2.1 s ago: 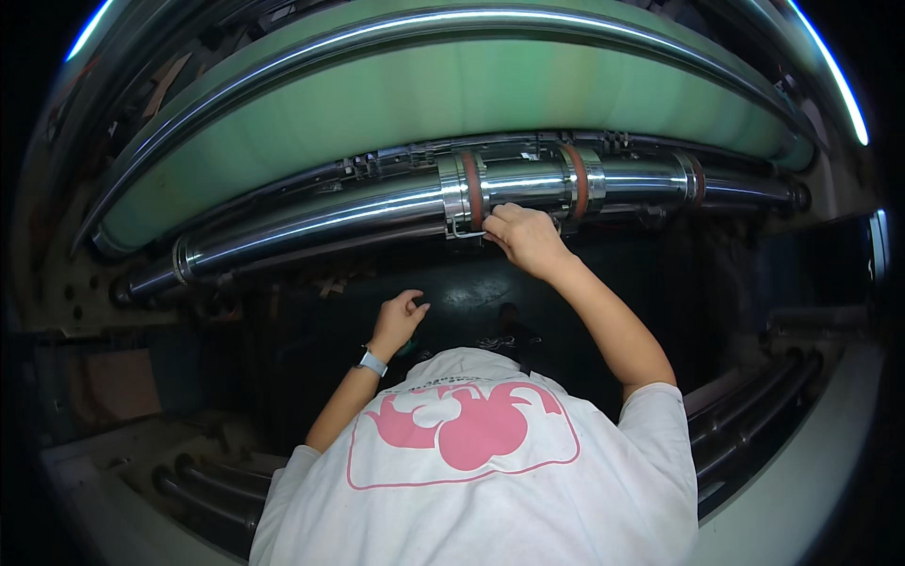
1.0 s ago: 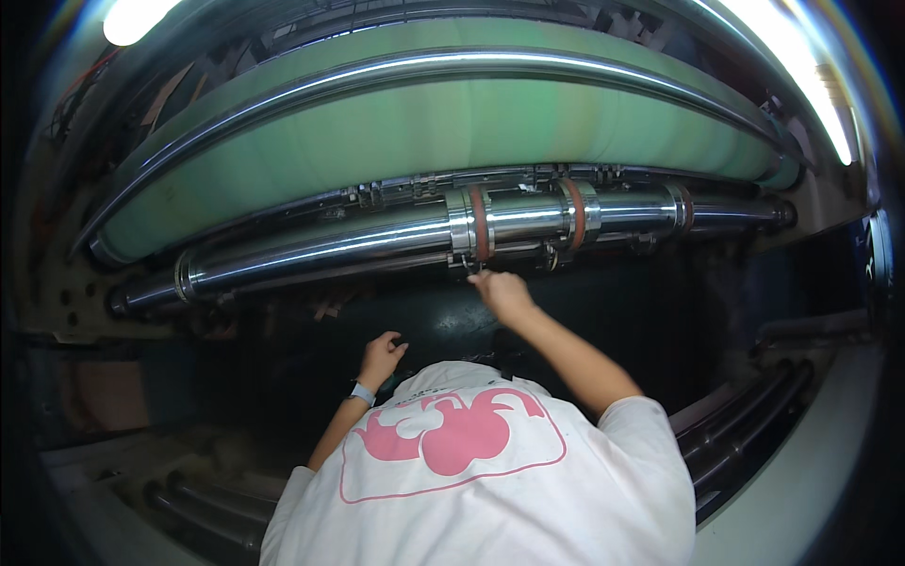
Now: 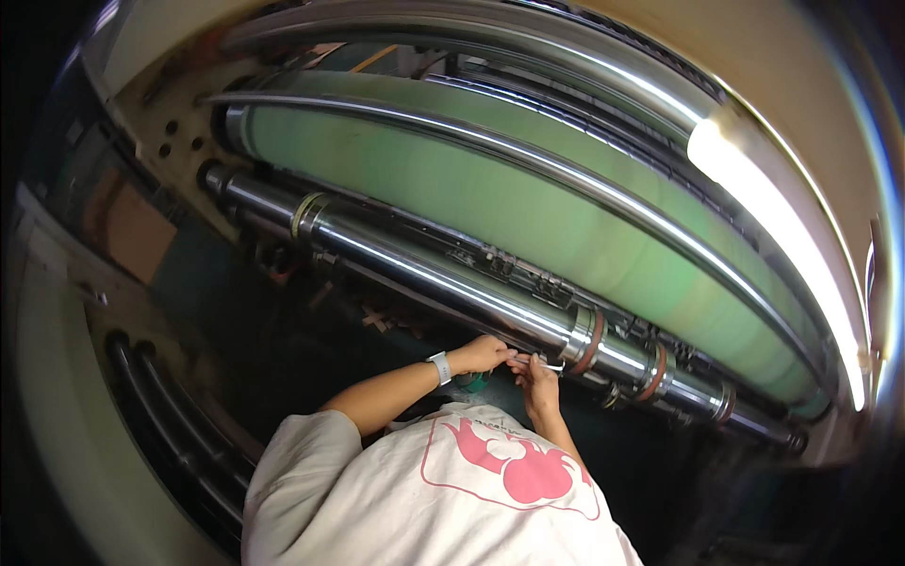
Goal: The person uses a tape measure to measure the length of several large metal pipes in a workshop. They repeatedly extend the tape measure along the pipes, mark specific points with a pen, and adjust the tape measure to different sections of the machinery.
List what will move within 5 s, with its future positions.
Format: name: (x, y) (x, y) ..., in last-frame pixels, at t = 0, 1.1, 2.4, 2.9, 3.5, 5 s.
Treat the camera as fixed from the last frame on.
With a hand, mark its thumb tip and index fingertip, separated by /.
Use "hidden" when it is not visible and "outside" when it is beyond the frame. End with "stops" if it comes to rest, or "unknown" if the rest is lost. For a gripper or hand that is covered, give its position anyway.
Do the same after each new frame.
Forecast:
green tape measure: (474, 381) (359, 381) (331, 329) (310, 378) (334, 311) (378, 381)
silver hex key: (546, 366) (358, 293) (343, 288) (337, 290) hidden hidden
small steel shaft collar: (324, 256) (324, 256) (324, 256) (324, 256) (327, 264) (435, 315)
left hand: (517, 352)/(502, 364) (354, 350)/(359, 356) (330, 304)/(335, 309) (304, 351)/(307, 353) (330, 285)/(330, 275) (426, 362)/(425, 355)
right hand: (535, 355)/(518, 356) (368, 299)/(371, 298) (341, 288)/(339, 292) (348, 287)/(344, 287) (361, 287)/(353, 296) (396, 370)/(399, 367)

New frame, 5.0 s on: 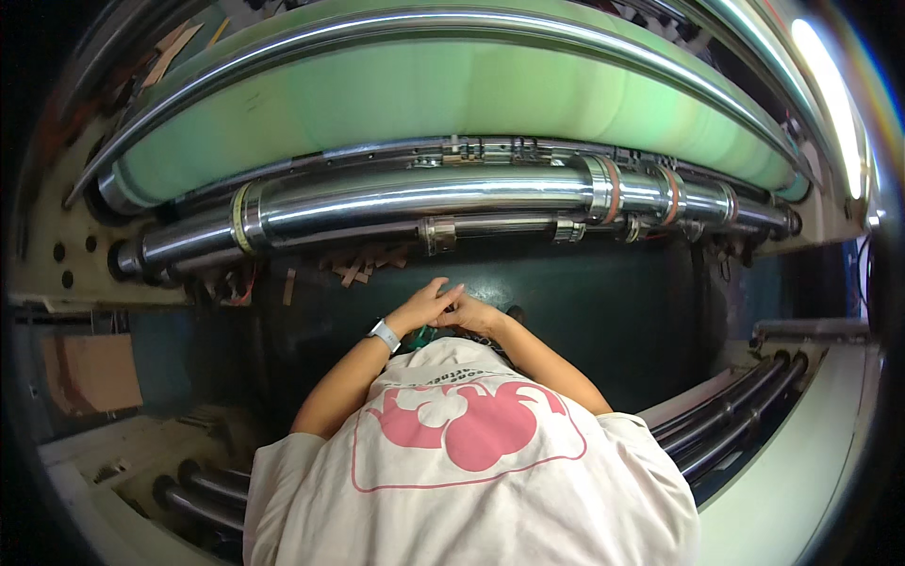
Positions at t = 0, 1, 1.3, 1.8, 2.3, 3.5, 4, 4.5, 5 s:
green tape measure: (421, 335) (391, 247) (389, 258) (387, 266) (386, 270) (385, 269) stops
silver hex key: hidden (534, 284) (433, 293) (416, 282) (425, 283) (427, 283) (429, 284) (504, 248) (601, 240)
left hand: (459, 288)/(446, 281) (402, 237)/(396, 239) (402, 240)/(397, 241) (402, 239)/(397, 241) (400, 240)/(396, 243) (400, 239)/(395, 241) stops
right hand: (435, 313)/(433, 308) (554, 250)/(552, 250) (463, 248)/(438, 256) (452, 244)/(426, 247) (457, 245)/(434, 250) (461, 245)/(437, 246) (461, 243)/(435, 248) (491, 239)/(486, 246) (588, 228)/(588, 231)

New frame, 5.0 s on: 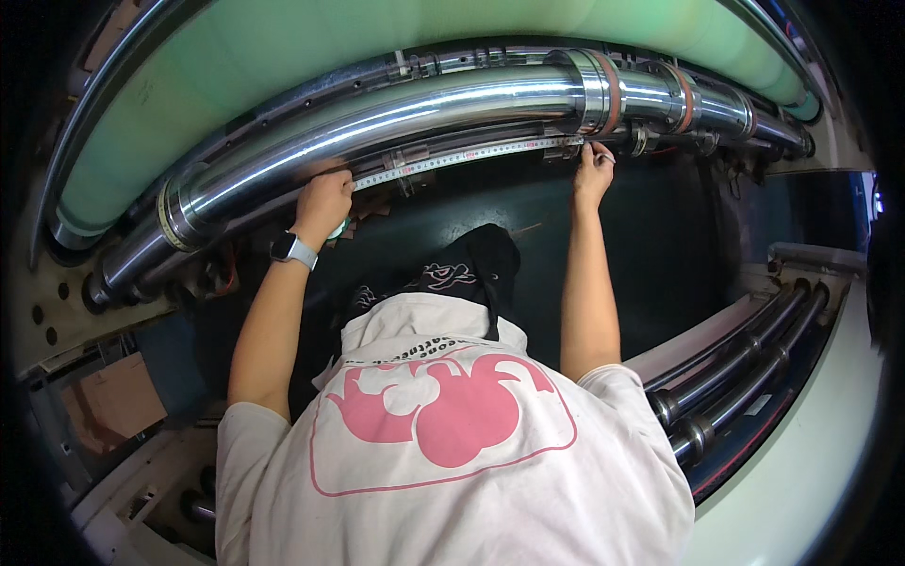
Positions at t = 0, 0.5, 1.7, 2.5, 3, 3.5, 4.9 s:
green tape measure: (338, 225) (374, 208) (382, 198) (382, 197) (382, 200) hidden hidden
silver hex key: (604, 157) (598, 143) (445, 197) (433, 195) (420, 197) hidden (402, 179)
left hand: (352, 183)/(347, 187) (391, 172)/(384, 174) (403, 170)/(392, 176) (404, 173)/(392, 179) (403, 171)/(390, 177) (433, 183)/(407, 182) (204, 219)/(174, 233)
right hand: (586, 144)/(586, 147) (585, 136)/(583, 140) (448, 202)/(451, 197) (434, 200)/(440, 196) (404, 203)/(393, 209) (389, 187)/(376, 188) (425, 180)/(409, 186)

